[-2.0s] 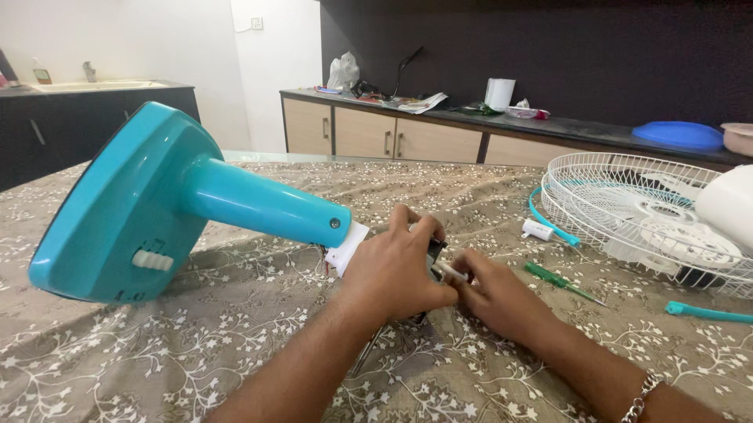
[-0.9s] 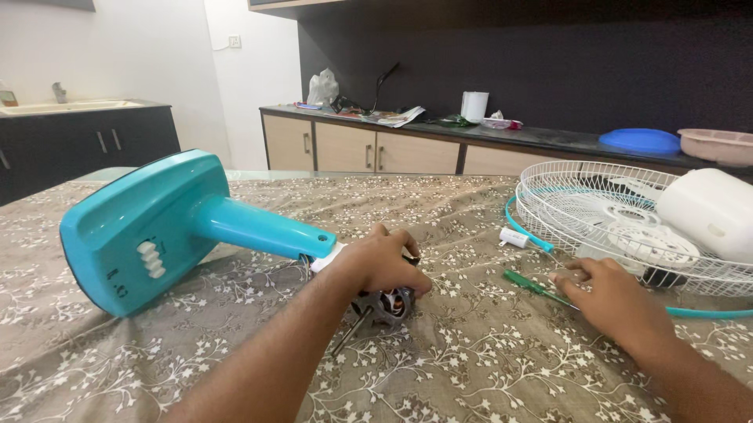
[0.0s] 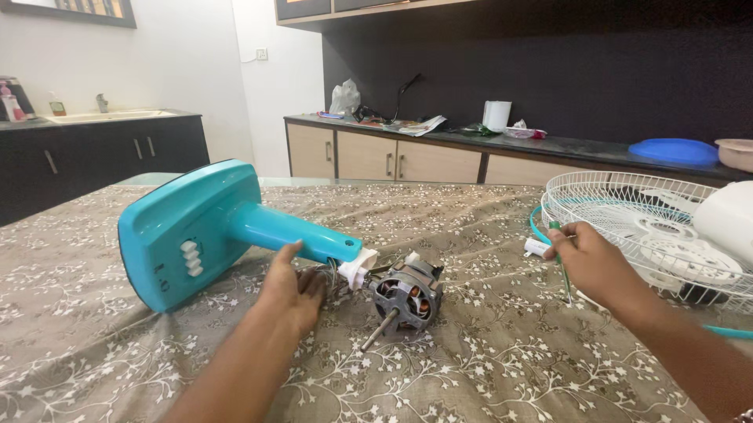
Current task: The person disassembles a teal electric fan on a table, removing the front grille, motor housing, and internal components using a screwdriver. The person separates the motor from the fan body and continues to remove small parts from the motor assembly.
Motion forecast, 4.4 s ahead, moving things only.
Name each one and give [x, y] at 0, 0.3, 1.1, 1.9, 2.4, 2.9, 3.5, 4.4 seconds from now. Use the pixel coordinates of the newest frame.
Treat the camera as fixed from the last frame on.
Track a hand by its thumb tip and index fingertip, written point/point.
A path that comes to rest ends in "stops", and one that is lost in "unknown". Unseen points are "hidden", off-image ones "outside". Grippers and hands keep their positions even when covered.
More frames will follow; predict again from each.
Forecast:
teal fan base with stand: [221, 233] [220, 236] [239, 210] [353, 136] [429, 169] [313, 148] [234, 143] [238, 186]
metal fan motor with black gearbox: [407, 297] [407, 297] [410, 301] [391, 305] [406, 304] [416, 274] [425, 236] [425, 268]
green screwdriver: [561, 256] [504, 280] [472, 279] [463, 297] [465, 307] [480, 271] [477, 224] [465, 278]
left hand: [297, 239]/[307, 259] [309, 225]/[335, 239] [303, 194]/[339, 206] [385, 155]/[394, 183] [440, 181]/[432, 208] [357, 151]/[357, 180] [337, 154]/[331, 166] [391, 221]/[338, 209]
right hand: [547, 238]/[549, 248] [494, 255]/[482, 272] [457, 280]/[445, 290] [422, 327]/[446, 273] [414, 332]/[434, 268] [450, 276]/[452, 277] [447, 253]/[461, 200] [453, 281]/[463, 237]

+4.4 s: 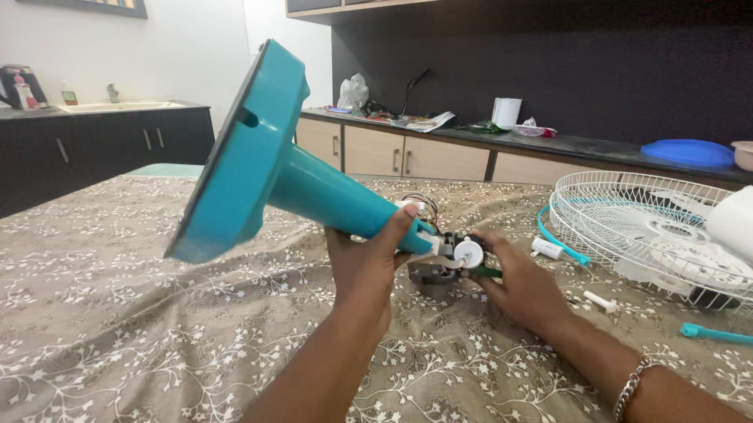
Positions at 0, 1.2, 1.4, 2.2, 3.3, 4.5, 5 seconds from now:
teal fan base with stand: [271, 170] [234, 292] stops
green screwdriver: [486, 273] [508, 239] [507, 237] [441, 331] [438, 310] [439, 306] [452, 318]
left hand: [411, 213]/[354, 200] [404, 270]/[433, 311] [512, 247]/[505, 266] [456, 291]/[455, 248] [465, 271]/[446, 227] [467, 265]/[445, 229] [467, 265]/[443, 225]
right hand: [467, 277]/[478, 233] [513, 228]/[507, 238] [511, 237]/[501, 245] [449, 320]/[429, 321] [451, 288]/[427, 291] [446, 284]/[435, 289] [448, 281]/[443, 293]

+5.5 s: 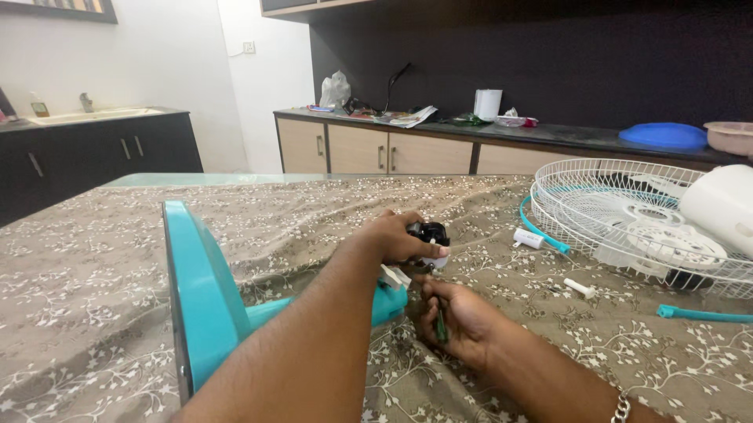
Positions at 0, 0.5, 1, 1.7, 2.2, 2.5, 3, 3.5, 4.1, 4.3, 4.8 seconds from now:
green screwdriver: [439, 316] [418, 300] [427, 308] [453, 315] [441, 309] [442, 311] [442, 310] [457, 315] [578, 273] [578, 273] [578, 263]
right hand: [424, 275]/[417, 280] [424, 275]/[413, 285] [427, 277]/[414, 281] [443, 266]/[426, 276] [435, 266]/[425, 268] [430, 263]/[428, 271] [435, 268]/[426, 270] [443, 259]/[438, 272] [562, 288]/[561, 285] [565, 291]/[562, 282] [554, 266]/[558, 266]

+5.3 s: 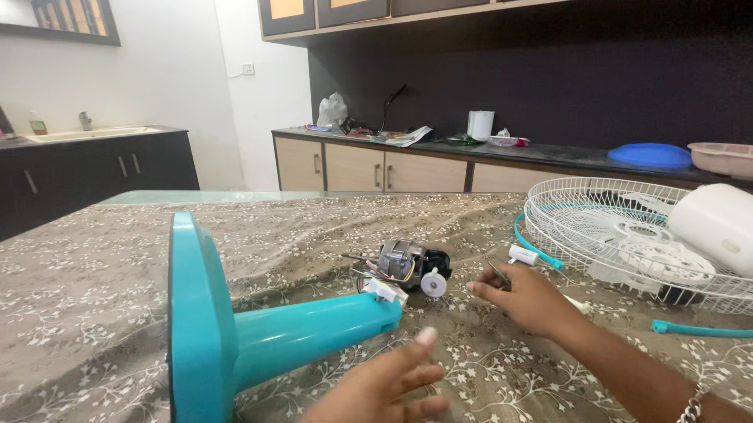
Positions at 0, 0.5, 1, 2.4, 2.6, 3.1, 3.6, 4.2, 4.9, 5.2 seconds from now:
teal fan base with stand: [233, 331] [232, 322] [251, 272] stops
metal fan motor with black gearbox: [412, 266] [418, 266] [440, 279] [463, 290] [447, 289] [433, 284] stops
green screwdriver: [501, 277] [456, 260] [479, 277] [497, 307] [487, 288] [456, 302] [469, 317] [469, 317] [466, 317] [456, 304]
left hand: [422, 334]/[416, 343] [293, 303]/[287, 312] [283, 283]/[288, 292] [469, 327]/[465, 265] [453, 323]/[455, 265] [434, 314]/[445, 260] [434, 324]/[446, 257] [439, 326]/[446, 259] [443, 326]/[446, 265] [444, 325]/[443, 265]
right hand: [474, 291]/[482, 290] [429, 286]/[439, 261] [438, 292]/[460, 275] [506, 292]/[488, 283] [496, 276]/[469, 283] [467, 292]/[443, 304] [470, 306]/[453, 314] [469, 308]/[456, 316] [467, 302]/[455, 317] [465, 301]/[453, 318]

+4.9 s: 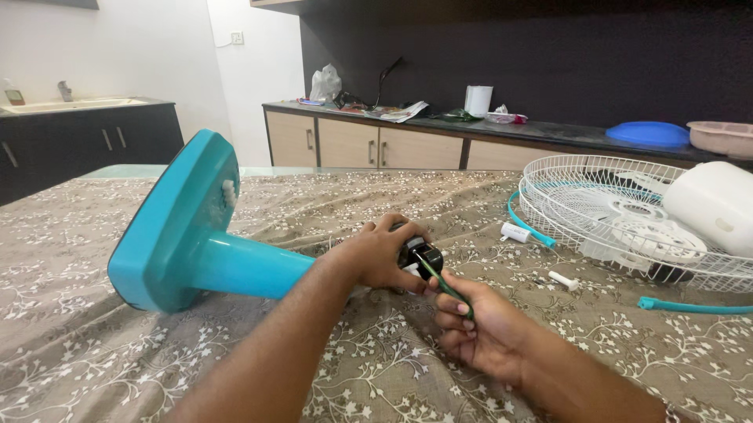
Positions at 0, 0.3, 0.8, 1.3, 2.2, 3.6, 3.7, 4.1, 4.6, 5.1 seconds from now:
green screwdriver: [447, 288] [438, 275] [431, 265] [449, 274] [456, 279] [446, 275] [447, 277] [438, 269] stops
left hand: [424, 297]/[428, 236] [426, 296]/[425, 236] [419, 292]/[424, 235] [420, 272]/[427, 252] [426, 273]/[433, 257] [427, 276]/[435, 255] [428, 276]/[436, 254] [423, 275]/[425, 245] [406, 263]/[419, 247] [407, 269]/[424, 247]
right hand: [449, 273]/[436, 288] [446, 271]/[434, 289] [441, 267]/[439, 282] [438, 274]/[448, 267] [459, 265]/[436, 286] [452, 272]/[445, 290] [453, 271]/[443, 289] [452, 271]/[447, 283] [447, 281]/[447, 287] [443, 275]/[441, 283]

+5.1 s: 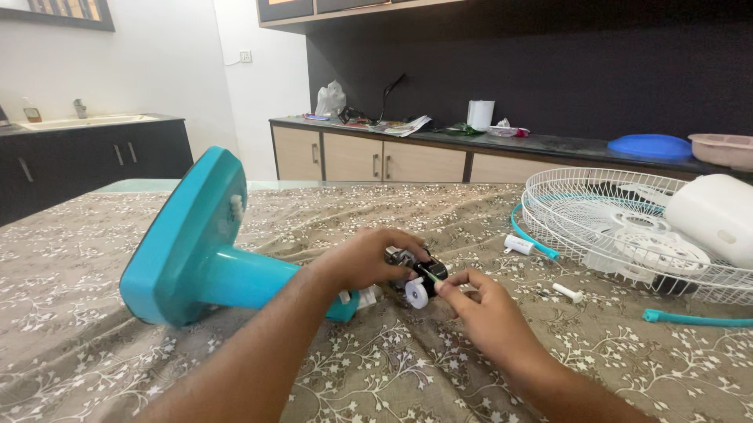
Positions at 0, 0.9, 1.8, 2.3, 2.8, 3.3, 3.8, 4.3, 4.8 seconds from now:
green screwdriver: [438, 280] [438, 281] [445, 289] [454, 298] [453, 304] [461, 301] [458, 295] [454, 296] [476, 277]
left hand: [411, 280]/[428, 258] [417, 279]/[427, 256] [431, 287]/[441, 275] [432, 291]/[439, 277] [434, 290]/[439, 280] [435, 294]/[441, 282] [417, 282]/[429, 241] [410, 269]/[425, 252] [415, 271]/[424, 262]
right hand: [447, 286]/[445, 294] [447, 290]/[451, 290] [454, 290]/[459, 303] [455, 294]/[460, 318] [454, 288]/[456, 312] [446, 295]/[458, 302] [442, 300]/[459, 296] [442, 300]/[459, 295] [463, 280]/[462, 286]

